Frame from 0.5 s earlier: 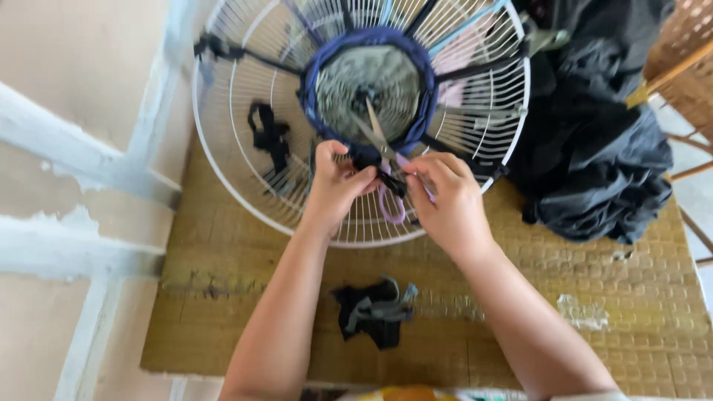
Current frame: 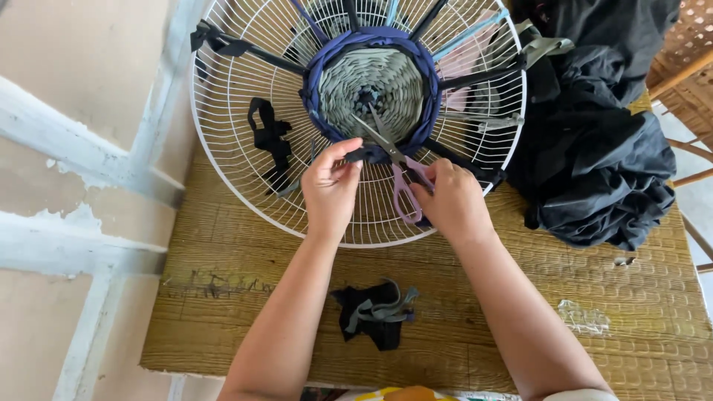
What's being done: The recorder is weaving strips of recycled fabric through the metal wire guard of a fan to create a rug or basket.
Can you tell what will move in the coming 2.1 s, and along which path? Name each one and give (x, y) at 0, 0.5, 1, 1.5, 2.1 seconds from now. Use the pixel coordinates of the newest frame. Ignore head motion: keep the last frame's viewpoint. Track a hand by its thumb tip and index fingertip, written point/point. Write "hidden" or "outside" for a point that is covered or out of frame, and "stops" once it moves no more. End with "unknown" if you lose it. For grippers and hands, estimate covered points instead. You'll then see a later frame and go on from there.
lilac-handled scissors: (398, 163) (408, 154) (419, 155) (404, 185) (397, 187)
black fabric strip: (362, 154) (338, 151) (316, 163) (330, 164) (329, 165)
white wire fan guard with woven fabric: (365, 97) (365, 97) (372, 97) (380, 100) (380, 101)
left hand: (360, 162)/(359, 140) (337, 147)/(328, 143) (302, 148)/(302, 131) (320, 141)/(336, 133) (323, 143)/(337, 130)
right hand: (414, 187)/(432, 175) (429, 177)/(414, 175) (447, 190)/(423, 178) (443, 224)/(416, 207) (435, 225)/(416, 216)

